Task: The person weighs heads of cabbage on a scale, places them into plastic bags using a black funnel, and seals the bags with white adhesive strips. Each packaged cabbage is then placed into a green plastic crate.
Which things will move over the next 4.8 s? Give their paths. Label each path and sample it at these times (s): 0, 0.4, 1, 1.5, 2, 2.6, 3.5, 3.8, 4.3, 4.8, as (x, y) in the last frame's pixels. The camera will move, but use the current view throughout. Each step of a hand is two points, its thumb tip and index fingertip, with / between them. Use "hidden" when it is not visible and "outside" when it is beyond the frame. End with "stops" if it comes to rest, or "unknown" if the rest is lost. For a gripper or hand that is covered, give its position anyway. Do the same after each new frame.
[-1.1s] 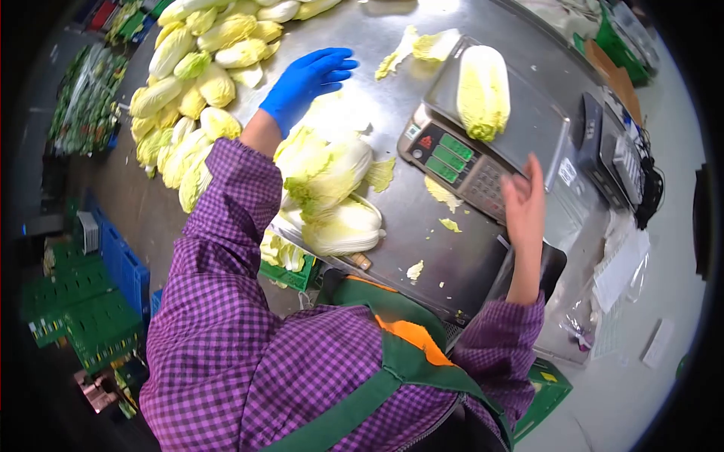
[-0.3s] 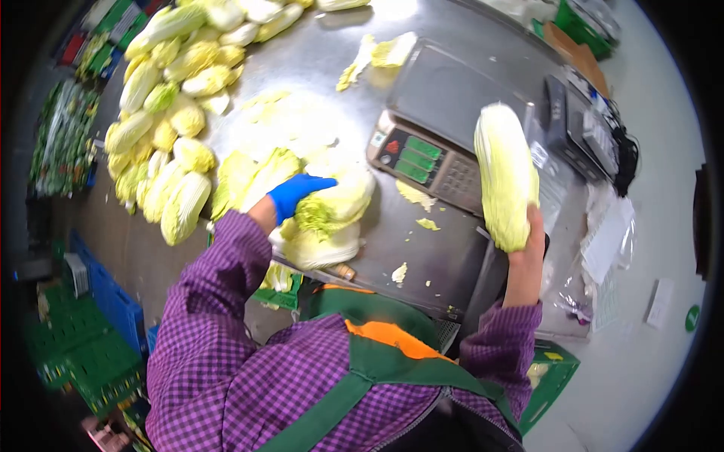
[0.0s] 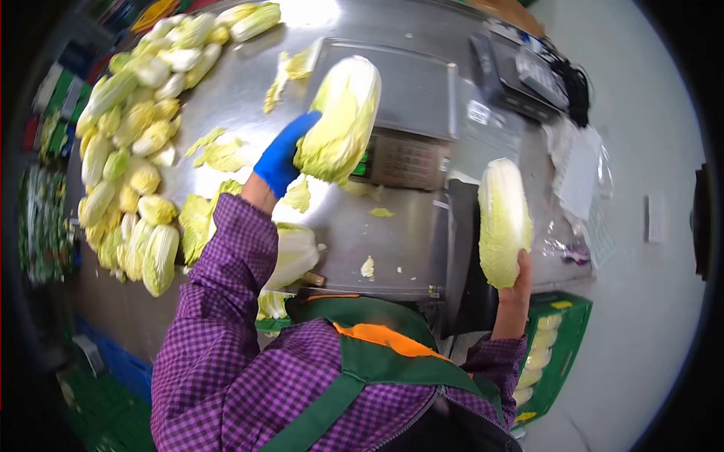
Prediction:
slender pale napa cabbage: (503, 223) (523, 242) (498, 232) (499, 259) (511, 286) (507, 285) (484, 249) stops
leafy yellow-green napa cabbage: (340, 119) (495, 215) (465, 231) (482, 260) (495, 288) (497, 289) (471, 239) (474, 240) (474, 240) (502, 241)
black flexible funnel sheet: (469, 254) (469, 254) (469, 254) (494, 306) (488, 310) (491, 317) (458, 288) (457, 288) (457, 288) (518, 302)
clear plastic bag with label: (486, 141) (486, 141) (486, 141) (486, 141) (492, 161) (489, 213) (491, 198) (488, 205) (475, 251) (495, 252)
left hand: (311, 117)/(328, 116) (492, 201)/(498, 205) (443, 208)/(431, 204) (473, 256)/(468, 259) (493, 185)/(488, 175) (485, 229)/(483, 226) (470, 202)/(462, 205) (470, 204)/(464, 210) (446, 268)/(435, 269) (490, 220)/(485, 228)
right hand: (521, 253)/(514, 230) (520, 255)/(529, 238) (500, 231)/(518, 224) (495, 269)/(514, 250) (481, 319)/(518, 301) (485, 319)/(519, 293) (499, 255)/(494, 255) (489, 268)/(488, 265) (481, 307)/(480, 305) (552, 313)/(569, 300)

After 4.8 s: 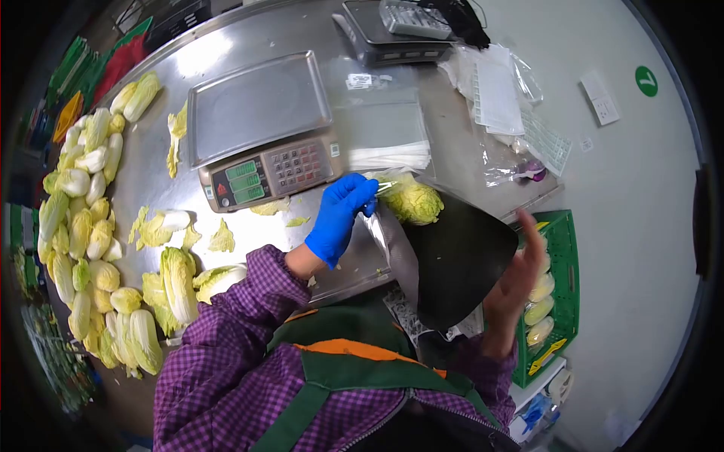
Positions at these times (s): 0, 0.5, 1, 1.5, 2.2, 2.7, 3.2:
slender pale napa cabbage: (405, 212) (399, 213) (405, 245) (410, 242) (409, 259) (405, 253) (402, 262)
leafy yellow-green napa cabbage: (409, 199) (367, 228) (371, 251) (374, 249) (373, 259) (367, 259) (360, 262)
black flexible funnel sheet: (455, 254) (560, 292) (459, 149) stops
clear plastic bag with label: (396, 215) (355, 232) (385, 279) (396, 274) (395, 283) (388, 274) (380, 264)
left hand: (371, 186)/(370, 196) (385, 285)/(375, 291) (360, 308)/(361, 317) (366, 327)/(370, 332) (363, 329)/(370, 331) (337, 320)/(333, 302) (316, 278)/(326, 283)
right hand: (488, 255)/(503, 231) (651, 391)/(661, 375) (448, 306)/(468, 276) (454, 311)/(459, 298) (374, 349)/(378, 345) (449, 346)/(445, 330) (446, 277)/(438, 287)

